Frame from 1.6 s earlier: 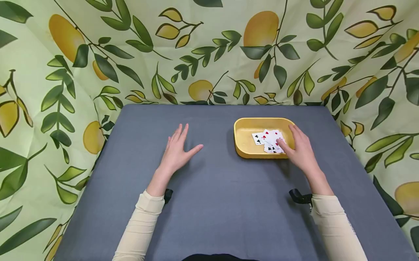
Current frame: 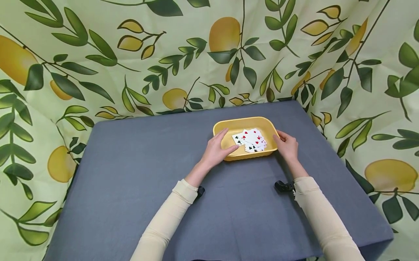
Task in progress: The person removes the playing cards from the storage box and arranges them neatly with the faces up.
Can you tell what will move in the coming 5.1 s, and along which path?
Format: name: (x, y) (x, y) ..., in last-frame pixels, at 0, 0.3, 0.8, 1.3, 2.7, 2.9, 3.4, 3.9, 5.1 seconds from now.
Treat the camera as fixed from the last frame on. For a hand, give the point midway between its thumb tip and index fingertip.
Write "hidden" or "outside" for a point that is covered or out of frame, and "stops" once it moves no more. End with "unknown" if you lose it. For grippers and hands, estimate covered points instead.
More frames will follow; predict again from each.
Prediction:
four of hearts card: (249, 137) (249, 137) (249, 137) (258, 137) (202, 140) (199, 145) (204, 146) stops
left hand: (235, 137) (247, 134) (259, 136) (260, 138) (209, 139) (206, 143) (210, 145) (210, 144) (208, 135)

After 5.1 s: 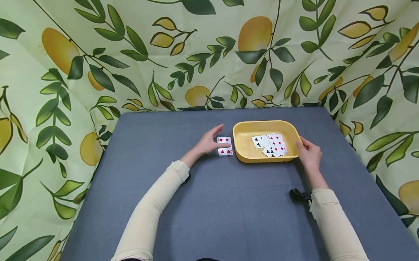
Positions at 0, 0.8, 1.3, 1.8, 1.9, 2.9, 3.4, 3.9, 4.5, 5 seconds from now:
six of diamonds card: (277, 144) (277, 144) (277, 144) (277, 144) (277, 144) (281, 145) (281, 143) (265, 135) (217, 141) (206, 146)
left hand: (228, 135) (245, 128) (267, 133) (279, 139) (279, 139) (284, 147) (283, 143) (266, 134) (216, 140) (206, 145)

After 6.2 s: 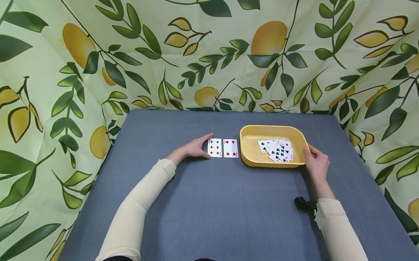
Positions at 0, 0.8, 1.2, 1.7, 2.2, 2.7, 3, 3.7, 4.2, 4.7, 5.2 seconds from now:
eight of spades card: (278, 152) (278, 152) (278, 152) (278, 152) (278, 152) (278, 152) (283, 153) (279, 154) (274, 143) (221, 134) (198, 144)
left hand: (214, 145) (212, 137) (224, 133) (248, 132) (277, 141) (285, 151) (287, 152) (284, 153) (277, 144) (225, 134) (201, 143)

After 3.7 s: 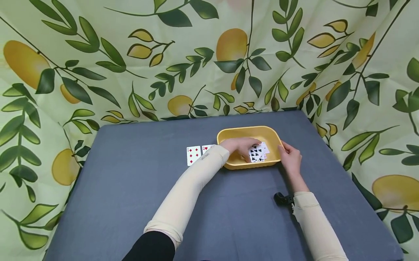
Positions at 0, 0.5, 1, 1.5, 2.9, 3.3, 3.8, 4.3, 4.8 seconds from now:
eight of spades card: (256, 153) (249, 144) (196, 141) (174, 153) (176, 157) stops
left hand: (259, 153) (252, 145) (201, 141) (178, 152) (180, 155) (179, 154) (182, 143) (196, 138) (222, 138)

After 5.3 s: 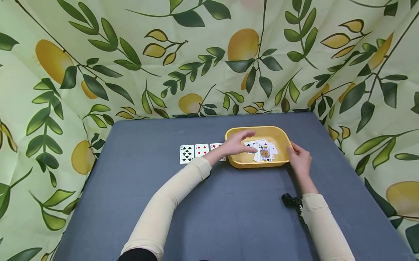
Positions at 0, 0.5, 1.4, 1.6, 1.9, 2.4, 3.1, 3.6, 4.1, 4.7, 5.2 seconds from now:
king of spades card: (264, 153) (264, 153) (265, 153) (263, 152) (255, 145) (219, 139) (173, 152) (169, 154) stops
left hand: (259, 142) (268, 152) (265, 153) (264, 152) (255, 146) (218, 140) (170, 153) (166, 154) (167, 154) (167, 154) (167, 149)

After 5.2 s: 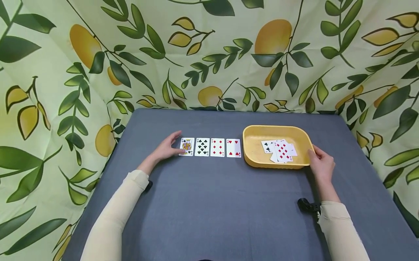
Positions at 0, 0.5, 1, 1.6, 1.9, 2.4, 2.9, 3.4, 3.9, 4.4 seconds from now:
left hand: (184, 141) (191, 135) (213, 130) (260, 134) (276, 138) (288, 149) (286, 152) stops

